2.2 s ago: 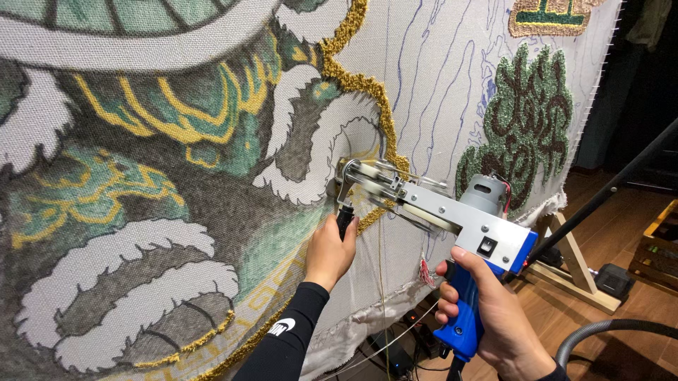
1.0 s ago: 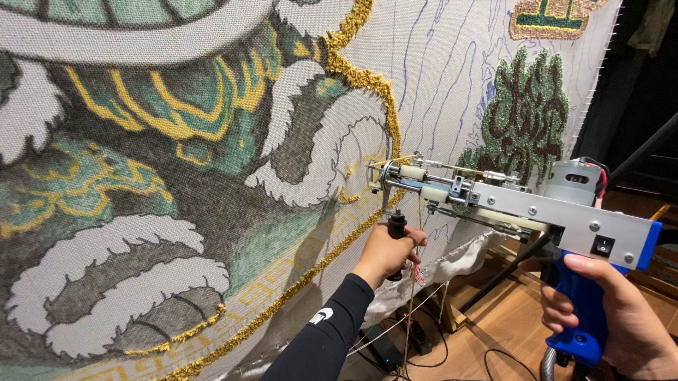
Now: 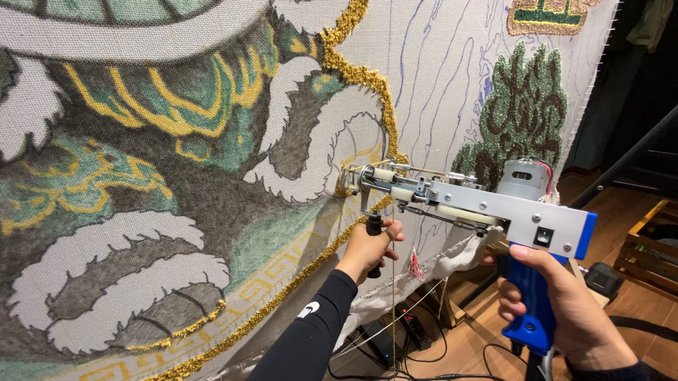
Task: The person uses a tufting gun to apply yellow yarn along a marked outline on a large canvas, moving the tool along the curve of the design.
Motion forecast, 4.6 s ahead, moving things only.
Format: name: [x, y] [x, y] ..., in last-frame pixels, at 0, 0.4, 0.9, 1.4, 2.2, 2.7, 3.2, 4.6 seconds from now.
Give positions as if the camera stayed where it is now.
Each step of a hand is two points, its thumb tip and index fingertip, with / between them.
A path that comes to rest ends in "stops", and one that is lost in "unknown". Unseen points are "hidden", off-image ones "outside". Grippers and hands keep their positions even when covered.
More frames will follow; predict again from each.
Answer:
blue and silver tufting gun: [498, 208] [513, 206] [507, 207] [488, 203] [449, 199] [450, 198] [452, 198] [478, 203]
yellow yarn strand: [394, 286] [394, 286] [396, 285] [385, 284] [377, 263] [378, 261] hidden [394, 259]
left hand: [397, 225]/[395, 225] [404, 224]/[406, 224] [398, 224]/[402, 225] [387, 220]/[385, 222] [359, 209]/[359, 211] [356, 204]/[355, 208] [355, 203]/[353, 206] [388, 207]/[382, 188]
right hand: [517, 247]/[489, 260] [535, 247]/[503, 263] [532, 249]/[496, 263] [507, 246]/[475, 258] [453, 237]/[436, 253] [452, 234]/[429, 252] [454, 230]/[429, 248] [486, 247]/[483, 264]

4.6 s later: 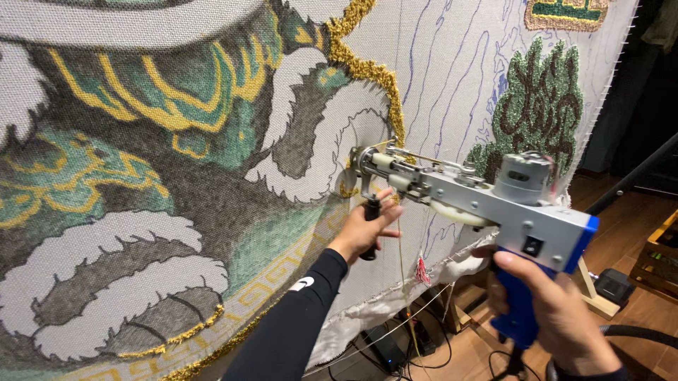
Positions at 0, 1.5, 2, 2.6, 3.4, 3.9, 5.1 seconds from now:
blue and silver tufting gun: [493, 208] [530, 210] [495, 207] [466, 212] [470, 208] [467, 210] [567, 217]
yellow yarn strand: [402, 265] [405, 284] [401, 269] [408, 260] [417, 249] [414, 249] [474, 274]
left hand: [396, 211]/[389, 191] [404, 235]/[411, 240] [388, 214]/[389, 226] [360, 212]/[354, 219] [371, 206]/[367, 217] [374, 200]/[365, 214] [452, 207]/[464, 210]
right hand: [503, 256]/[498, 273] [554, 255]/[516, 266] [515, 257]/[476, 265] [471, 253]/[444, 268] [471, 252]/[450, 266] [468, 256]/[462, 264] [600, 272]/[563, 257]

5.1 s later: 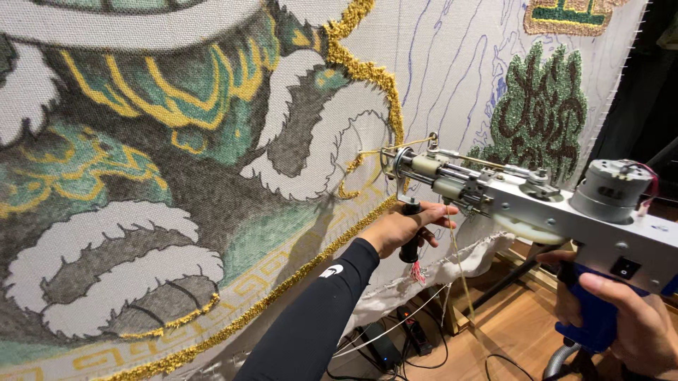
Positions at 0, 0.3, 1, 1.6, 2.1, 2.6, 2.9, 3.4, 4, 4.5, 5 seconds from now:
blue and silver tufting gun: [556, 222] [576, 224] [577, 231] [463, 186] [430, 180] [436, 182] [443, 180] [467, 162] [529, 222] [542, 225] [543, 216]
yellow yarn strand: [462, 275] [478, 288] [454, 310] [393, 300] [428, 310] [440, 225] [381, 329] [373, 315] [392, 329] [398, 322] [408, 313]
left hand: [443, 209]/[456, 212] [451, 229]/[459, 213] [443, 239]/[454, 245] [361, 236]/[375, 242] [315, 222]/[331, 227] [312, 217]/[328, 222] [318, 219]/[333, 224] [354, 212]/[363, 230] [404, 256]/[400, 240] [415, 256]/[413, 273] [410, 255]/[416, 260]
right hand: [587, 278]/[554, 262] [604, 279]/[565, 268] [642, 277]/[565, 281] outside [563, 297]/[549, 305] [542, 16]/[527, 28] [526, 152]/[529, 154] [528, 217]/[490, 222] [564, 251]/[531, 266] [567, 258]/[540, 266] [565, 249]/[540, 256]

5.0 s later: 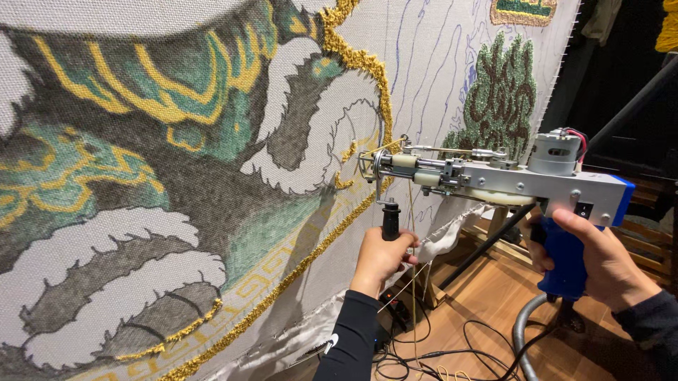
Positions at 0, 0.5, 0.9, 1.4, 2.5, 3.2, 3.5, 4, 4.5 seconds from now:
blue and silver tufting gun: [535, 186] [538, 183] [530, 171] [522, 166] [462, 143] [446, 140] [447, 139] [452, 140] [458, 139]
yellow yarn strand: [414, 291] [415, 285] [414, 275] [408, 271] [413, 303] [383, 313] [391, 216] [351, 345] [364, 336]
left hand: [411, 235]/[416, 240] [414, 227]/[417, 232] [412, 217]/[408, 222] [408, 214]/[401, 218] [360, 196]/[364, 211] [352, 193]/[356, 207] stops
right hand: [557, 214]/[531, 223] [558, 212]/[534, 219] [553, 201]/[535, 215] [542, 195]/[528, 211] [518, 159]/[487, 112] [509, 166]/[488, 120] [494, 167]/[483, 132] [487, 179]/[481, 148] [487, 185]/[483, 158]

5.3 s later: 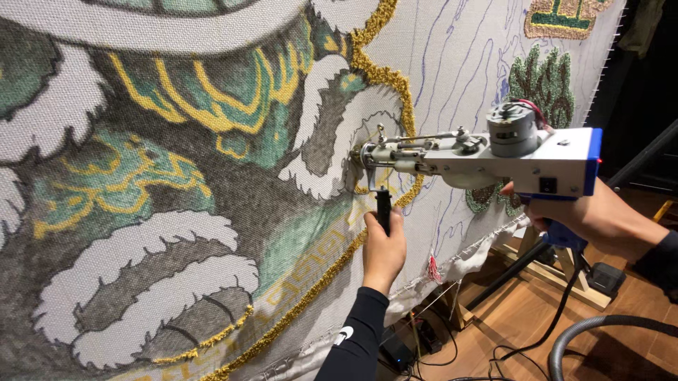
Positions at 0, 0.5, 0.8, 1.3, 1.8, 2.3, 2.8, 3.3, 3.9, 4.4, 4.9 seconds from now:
blue and silver tufting gun: [500, 165] [579, 183] [593, 180] [554, 179] [551, 177] [557, 175] [546, 169] [496, 162] [478, 160] stops
yellow yarn strand: [417, 339] [435, 206] [442, 304] [423, 301] [427, 298] [431, 300] [425, 300] [407, 293] [400, 273] [411, 324] [402, 332]
left hand: [397, 211]/[390, 219] [447, 223]/[448, 235] [456, 221]/[453, 224] [441, 234]/[443, 243] [442, 232]/[442, 241] [445, 234]/[445, 242] [441, 230]/[444, 238] [419, 215]/[418, 223] [393, 211]/[394, 213] [388, 215]/[387, 216] [388, 212]/[386, 215]
right hand: [523, 205]/[514, 191] [584, 240]/[573, 223] [583, 234]/[569, 215] [583, 231]/[569, 212] [581, 225]/[565, 204] [586, 224]/[569, 209] [580, 217]/[563, 197] [554, 205]/[544, 168] [547, 174]/[519, 130] [525, 186]/[521, 159] [514, 198]/[505, 170]

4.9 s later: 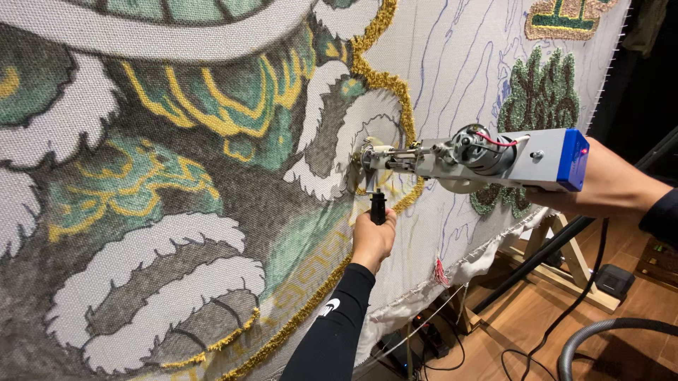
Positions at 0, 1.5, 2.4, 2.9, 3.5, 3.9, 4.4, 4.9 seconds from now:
blue and silver tufting gun: [487, 161] [499, 175] [613, 224] [624, 220] [561, 232] [546, 232] stops
yellow yarn strand: [409, 333] hidden [491, 302] [495, 297] [444, 325] [443, 327] [443, 322] [436, 323]
left hand: [394, 213]/[392, 216] [405, 213]/[396, 208] [491, 245]/[498, 243] [492, 236]/[495, 231] [453, 261]/[449, 265] [444, 264]/[443, 269] [443, 255]/[446, 261] [442, 266]/[442, 272]
right hand: [521, 199]/[512, 171] [520, 217]/[515, 212] [633, 295]/[595, 270] [639, 290]/[599, 266] [591, 290]/[560, 281] [577, 288]/[554, 281] [575, 286]/[562, 287] [573, 285]/[562, 287]

